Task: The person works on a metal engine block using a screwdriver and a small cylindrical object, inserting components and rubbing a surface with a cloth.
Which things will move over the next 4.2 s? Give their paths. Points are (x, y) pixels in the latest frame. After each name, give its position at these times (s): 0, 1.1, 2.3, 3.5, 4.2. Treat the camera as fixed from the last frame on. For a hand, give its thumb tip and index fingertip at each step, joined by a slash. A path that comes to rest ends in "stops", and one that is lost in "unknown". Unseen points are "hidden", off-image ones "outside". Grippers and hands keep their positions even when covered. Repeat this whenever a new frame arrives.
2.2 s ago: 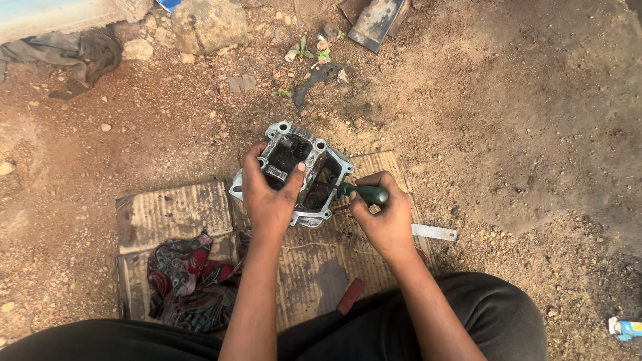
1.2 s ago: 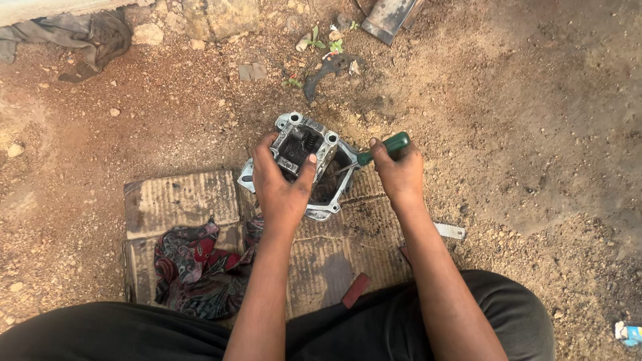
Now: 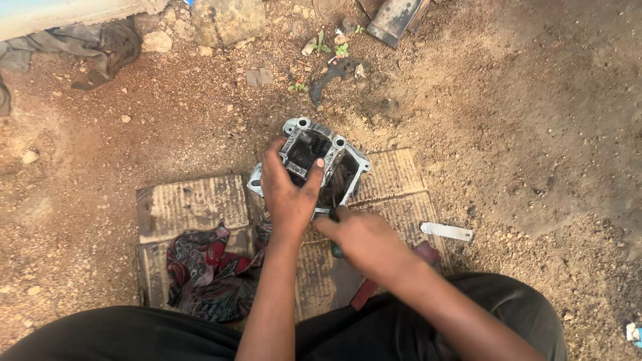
green-handled screwdriver: (335, 217) (340, 226) (331, 233) (344, 235) (377, 165)
left hand: (321, 162)/(283, 139) (320, 164)/(286, 141) (315, 166)/(282, 143) (288, 163)/(267, 132) (305, 155)/(260, 134)
right hand: (343, 244)/(330, 229) (329, 227)/(338, 217) (331, 240)/(328, 225) (329, 230)/(339, 226) (385, 151)/(382, 157)

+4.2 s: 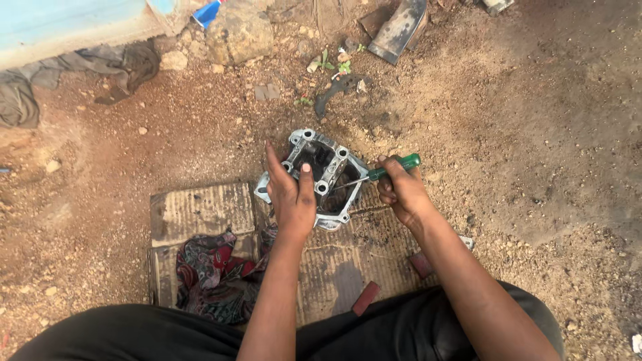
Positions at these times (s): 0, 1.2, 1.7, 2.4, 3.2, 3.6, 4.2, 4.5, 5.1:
metal engine block: (317, 179) (320, 178) (319, 179) (315, 169) (315, 161) stops
green-handled screwdriver: (376, 173) (352, 215) (382, 180) (376, 178) (436, 168) (446, 165) (421, 176) (412, 183) (409, 175)
red and grey patterned cloth: (222, 278) (222, 278) (222, 278) (222, 278) (222, 278) (252, 272) (335, 217) stops
left hand: (307, 162)/(267, 144) (309, 165)/(274, 143) (310, 161)/(277, 141) (309, 157)/(282, 130) (307, 173)/(265, 140) (244, 237)/(224, 231) (341, 163)/(347, 165) (329, 154)/(335, 151) (333, 158)/(339, 154)
right hand: (384, 160)/(381, 166) (341, 216)/(349, 214) (386, 170)/(385, 177) (378, 169)/(379, 177) (466, 160)/(458, 171) (476, 159)/(468, 168) (453, 160)/(441, 172) (441, 165)/(431, 179) (439, 164)/(428, 174)

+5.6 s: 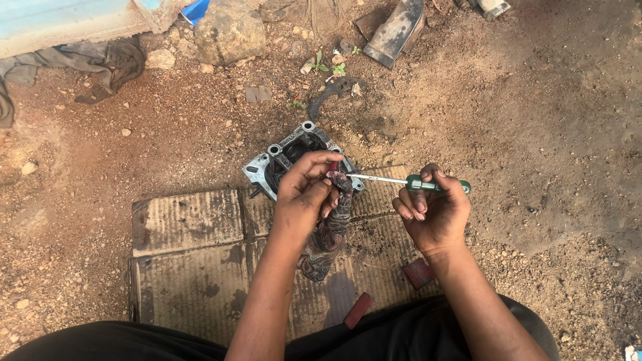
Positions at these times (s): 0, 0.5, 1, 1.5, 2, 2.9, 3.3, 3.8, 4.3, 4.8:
green-handled screwdriver: (410, 182) (408, 186) (413, 183) (410, 188) (494, 154) (380, 183) (362, 183) (369, 188) (367, 189) (382, 219)
red and grey patterned cloth: (329, 225) (331, 231) (328, 242) (326, 247) (174, 250) (159, 263) stops
left hand: (325, 184)/(339, 158) (334, 197)/(351, 161) (340, 199)/(348, 163) (353, 202)/(359, 183) (115, 254)/(82, 210) (323, 179)/(276, 126) (321, 178)/(272, 123) (320, 180)/(272, 128) (320, 177)/(273, 125) (320, 182)/(271, 129)
right hand: (441, 171)/(429, 181) (432, 176)/(422, 184) (434, 172)/(426, 179) (432, 174)/(424, 179) (518, 155)/(514, 162) (379, 186)/(382, 180) (356, 186)/(360, 181) (356, 181)/(359, 173) (355, 194)/(357, 187) (405, 230)/(383, 218)

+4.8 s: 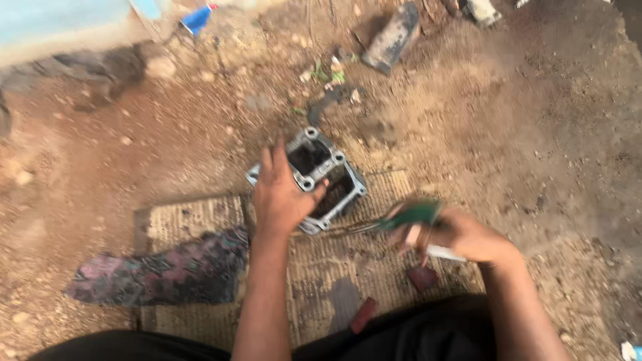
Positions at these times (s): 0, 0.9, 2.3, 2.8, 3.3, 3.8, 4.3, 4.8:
green-handled screwdriver: (391, 222) (337, 302) stops
flat metal blade: (445, 253) (410, 193) (362, 181) (349, 184) stops
left hand: (326, 185)/(277, 133) (333, 188)/(286, 134) (321, 167)/(295, 138) (319, 166)/(293, 137) stops
right hand: (414, 232)/(391, 221) (414, 205)/(405, 185) (367, 183)/(366, 182) (372, 195)/(358, 185) (369, 197)/(354, 190) (365, 211)/(356, 203) (363, 202)/(349, 189) (363, 200)/(349, 189)

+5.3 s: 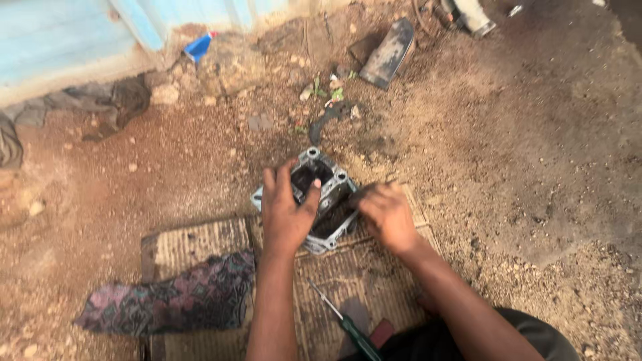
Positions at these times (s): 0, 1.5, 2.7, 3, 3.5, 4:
right hand: (367, 212)/(353, 205) (354, 212)/(345, 207) (363, 204)/(357, 207) (355, 199)/(360, 190) (363, 193)/(371, 187) (368, 213)/(357, 213)

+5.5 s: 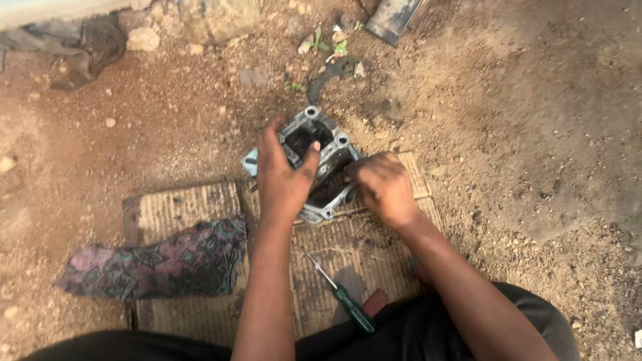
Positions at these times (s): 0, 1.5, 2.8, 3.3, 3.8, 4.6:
flat metal blade: (347, 175) (345, 181) (366, 170) (357, 169) (366, 164) (365, 167)
right hand: (363, 181)/(351, 181) (353, 177)/(353, 174) (358, 173)/(373, 163) (349, 174)/(355, 164) (356, 168)/(367, 163) (351, 169)/(363, 168)

